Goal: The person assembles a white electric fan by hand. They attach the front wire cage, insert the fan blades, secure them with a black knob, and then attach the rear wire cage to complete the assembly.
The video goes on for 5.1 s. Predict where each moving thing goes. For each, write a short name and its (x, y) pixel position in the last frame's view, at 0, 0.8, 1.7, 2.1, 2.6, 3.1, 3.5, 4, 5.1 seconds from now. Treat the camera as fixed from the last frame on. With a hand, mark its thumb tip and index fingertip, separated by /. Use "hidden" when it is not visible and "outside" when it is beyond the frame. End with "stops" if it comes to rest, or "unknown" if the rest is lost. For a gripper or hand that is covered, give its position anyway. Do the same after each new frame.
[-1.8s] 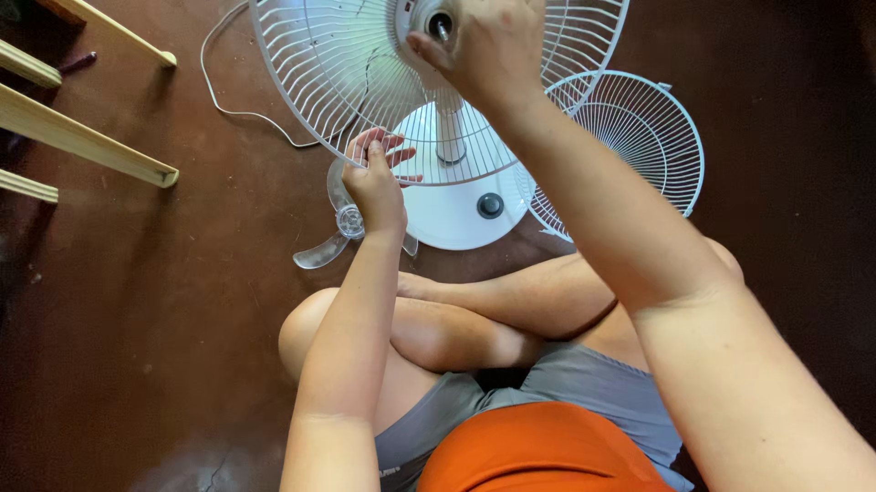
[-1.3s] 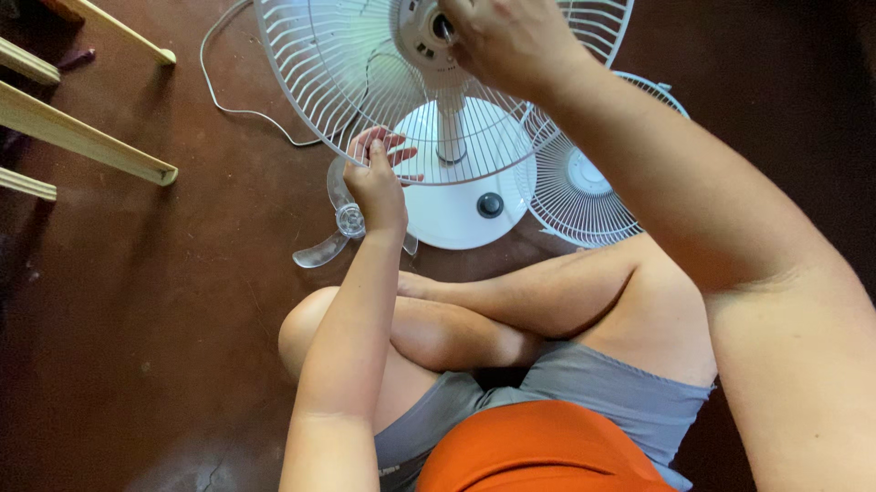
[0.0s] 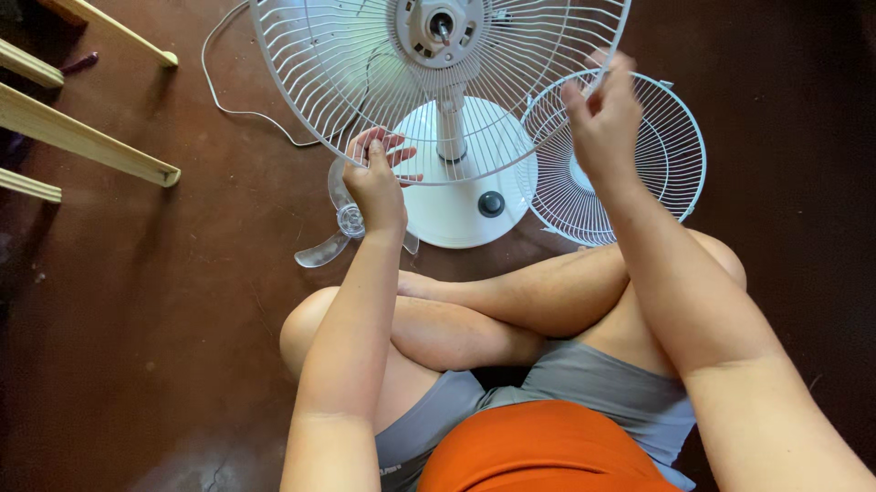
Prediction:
clear plastic fan blade: (352, 220) (352, 220) (356, 226) (356, 223) (347, 226) (255, 191) (174, 196) (370, 171) (429, 145)
left hand: (375, 139)/(382, 129) (374, 182)/(368, 180) (351, 257)/(350, 214) (341, 268)/(343, 207) (332, 268)/(312, 208) (284, 242)/(260, 227) (250, 241)/(212, 232) (387, 231)/(358, 211) (393, 222)/(388, 164)
right hand: (567, 82)/(585, 69) (561, 101)/(551, 95) (562, 104)/(552, 99) (563, 103)/(554, 99) (563, 102)/(554, 98) (559, 102)/(550, 98) (602, 72)/(606, 72) (463, 45)/(437, 70) (466, 129)/(453, 96)

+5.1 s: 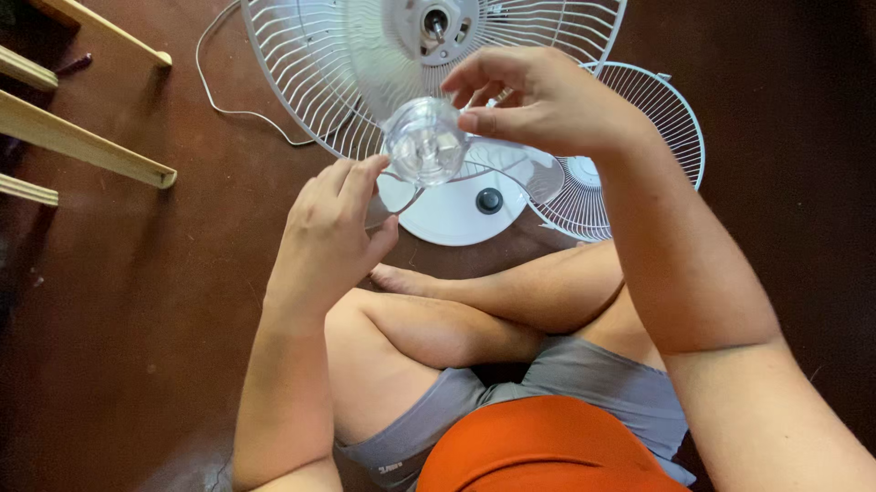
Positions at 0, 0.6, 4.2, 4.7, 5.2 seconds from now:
clear plastic fan blade: (426, 141) (448, 72) (439, 35) stops
left hand: (391, 219)/(384, 160) (436, 108)/(407, 41) (302, 102)/(287, 106) (346, 96)/(351, 103) (357, 108)/(348, 105)
right hand: (463, 123)/(450, 91) (476, 77)/(469, 46) unknown

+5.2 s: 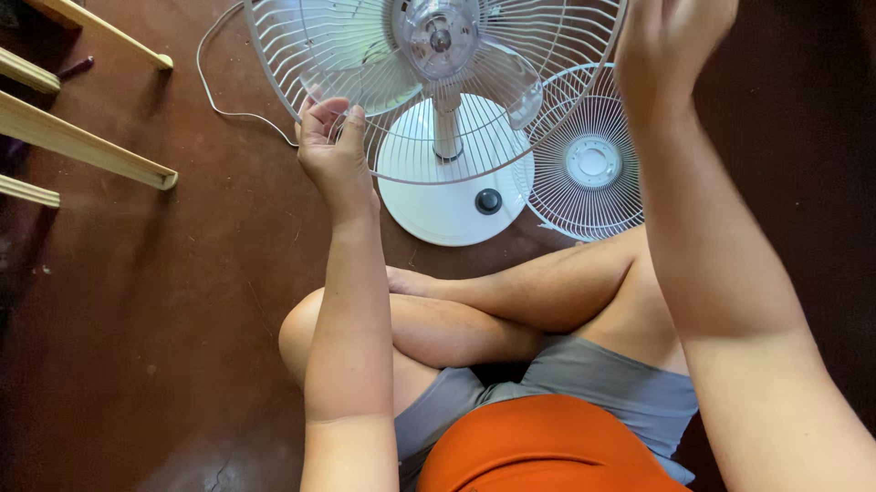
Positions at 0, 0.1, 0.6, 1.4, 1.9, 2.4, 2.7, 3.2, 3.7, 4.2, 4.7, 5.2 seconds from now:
black round knob: (489, 201) (489, 201) (475, 210) (459, 220) (456, 64) (441, 54) stops

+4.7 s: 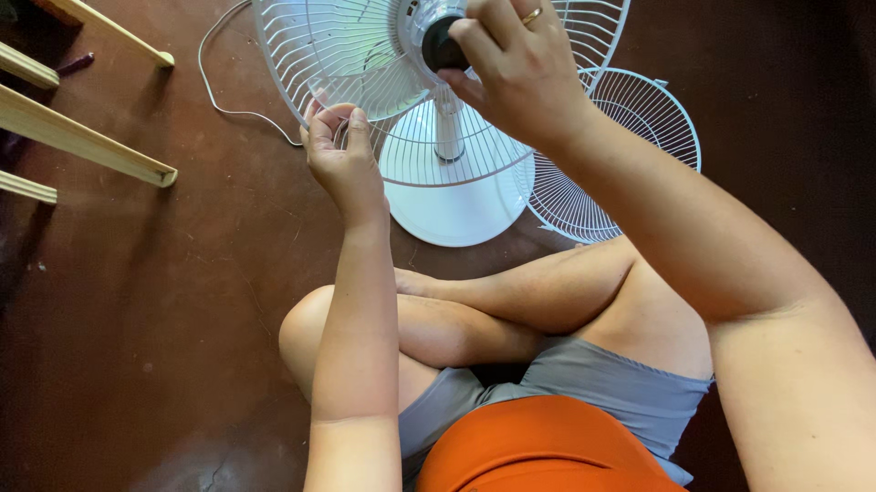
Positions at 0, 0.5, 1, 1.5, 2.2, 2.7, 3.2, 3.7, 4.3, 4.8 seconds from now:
left hand: (359, 113)/(356, 113) (359, 113)/(355, 113) (358, 114)/(356, 114) (358, 113)/(356, 115) (358, 112)/(357, 112) (358, 113)/(355, 113) (357, 112)/(355, 112) (358, 113)/(355, 112) (355, 116)/(352, 110) (338, 152)/(314, 128)
right hand: (463, 78)/(466, 43) (474, 74)/(450, 54) (466, 76)/(457, 47) (457, 80)/(459, 44) (458, 74)/(443, 73) (450, 78)/(465, 34) (464, 75)/(450, 41) (463, 77)/(463, 37) (520, 72)/(543, 21) (588, 83)/(581, 73)

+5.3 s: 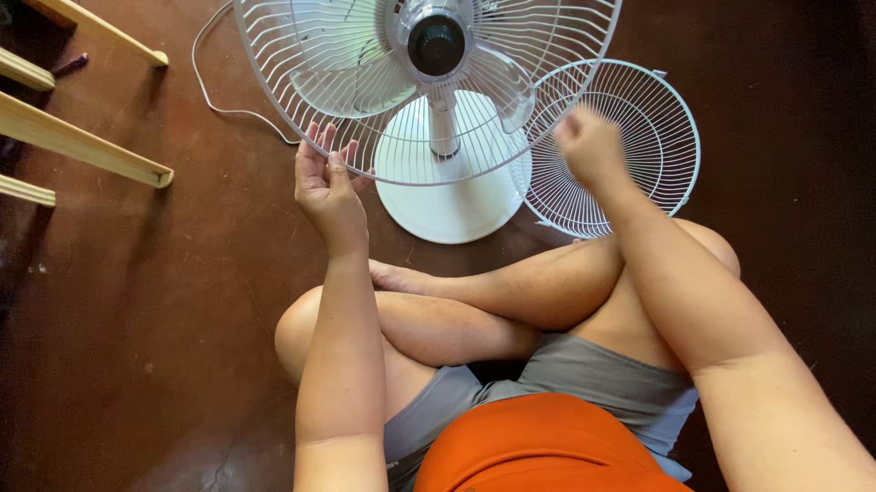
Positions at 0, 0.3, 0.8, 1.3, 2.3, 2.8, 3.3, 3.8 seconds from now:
white wire cage with round center cap: (590, 157) (590, 157) (589, 146) (662, 109) (802, 194) (535, 138) (489, 120) (508, 235)
left hand: (336, 155)/(314, 125) (334, 156)/(311, 126) (336, 155)/(312, 125) (336, 155)/(313, 125) (297, 160)/(283, 138) (289, 203)/(305, 177) (294, 178)/(324, 195) (353, 83)/(343, 146)
right hand: (560, 123)/(559, 126) (511, 202)/(534, 188) (542, 180)/(545, 179) (766, 60)/(752, 59) (834, 93)/(796, 103) (735, 80)/(698, 104) (662, 111)/(635, 122) (751, 84)/(768, 36)

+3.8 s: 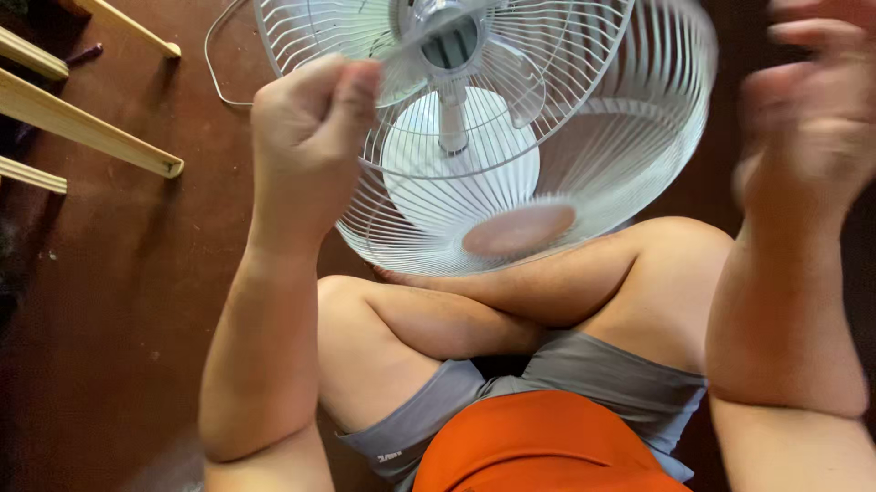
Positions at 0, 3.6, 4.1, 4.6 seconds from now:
white wire cage with round center cap: (519, 223) (470, 73) (468, 73) (474, 67)
left hand: (367, 73)/(355, 136) (293, 104)/(282, 67) (298, 99)/(280, 75) (313, 103)/(287, 80)

